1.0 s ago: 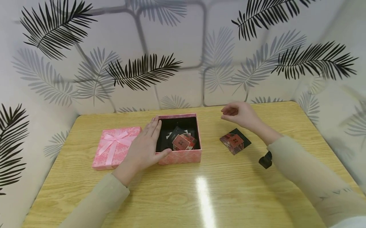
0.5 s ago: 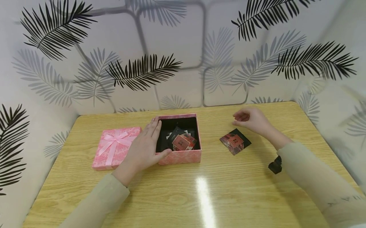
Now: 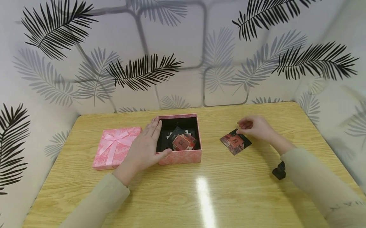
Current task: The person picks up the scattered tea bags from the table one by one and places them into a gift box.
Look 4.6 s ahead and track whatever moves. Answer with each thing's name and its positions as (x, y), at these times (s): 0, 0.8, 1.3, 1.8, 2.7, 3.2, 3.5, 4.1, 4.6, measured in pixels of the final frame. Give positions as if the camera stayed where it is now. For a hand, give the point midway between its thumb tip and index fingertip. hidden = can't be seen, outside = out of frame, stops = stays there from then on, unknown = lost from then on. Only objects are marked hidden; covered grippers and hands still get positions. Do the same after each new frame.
black and red tea bag packet: (236, 141) (235, 141) (235, 140) (236, 136) (229, 118) (209, 112) (193, 115) (182, 130) (182, 137)
right hand: (234, 127) (232, 133) (233, 132) (234, 125) (224, 105) (205, 98) (189, 101) (177, 116) (176, 123)

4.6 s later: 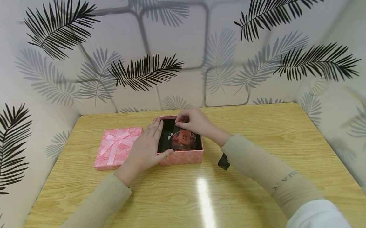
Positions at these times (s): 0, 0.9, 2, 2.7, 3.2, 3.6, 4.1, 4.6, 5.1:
pink gift box lid with ribbon bow: (118, 148) (118, 148) (118, 148) (118, 148) (119, 148) (118, 148) (108, 134) (118, 122) (144, 117)
left hand: (170, 133) (170, 133) (118, 132) (105, 140) (110, 146) (110, 146) (98, 138) (107, 133) (130, 128)
right hand: (178, 123) (178, 123) (140, 140) (136, 140) (138, 145) (136, 150) (132, 138) (143, 126) (167, 121)

